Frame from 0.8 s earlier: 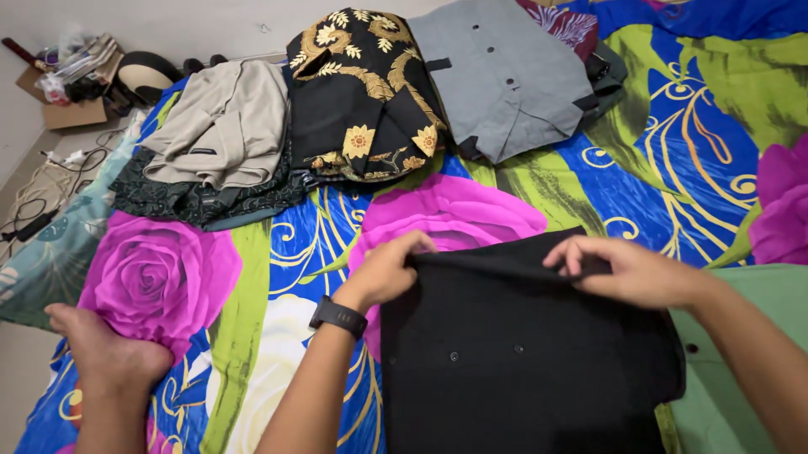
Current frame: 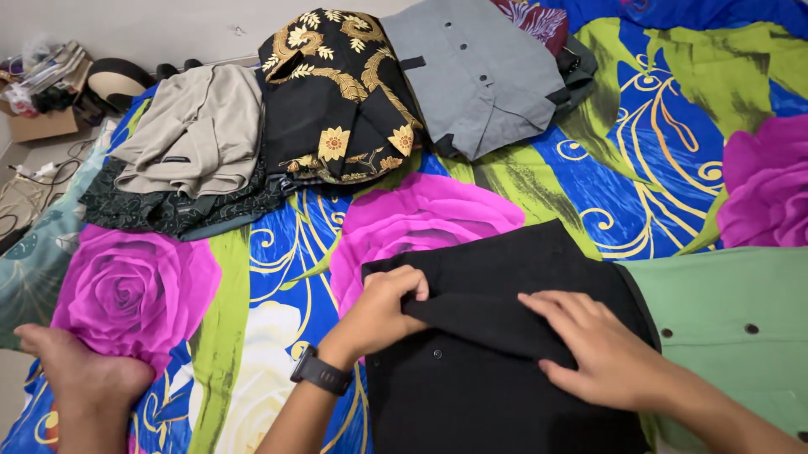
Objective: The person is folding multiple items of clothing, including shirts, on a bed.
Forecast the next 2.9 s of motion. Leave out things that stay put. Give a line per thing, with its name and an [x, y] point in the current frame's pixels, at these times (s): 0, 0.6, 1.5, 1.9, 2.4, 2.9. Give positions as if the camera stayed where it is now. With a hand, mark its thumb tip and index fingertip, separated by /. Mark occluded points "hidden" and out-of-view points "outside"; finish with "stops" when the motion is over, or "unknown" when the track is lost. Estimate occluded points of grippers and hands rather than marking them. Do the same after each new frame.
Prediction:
black button-up shirt: [505, 347] [489, 350] [429, 338] [438, 352] [442, 350] [467, 336]
left hand: [430, 317]/[414, 299] [358, 313]/[374, 297] [253, 359]/[236, 337] [222, 353]/[169, 343] [212, 319]/[221, 325] [214, 299]/[200, 282]
right hand: [544, 366]/[524, 295] [438, 273]/[433, 275] [423, 348]/[453, 311] outside [532, 250]/[542, 234] [607, 223]/[621, 221]

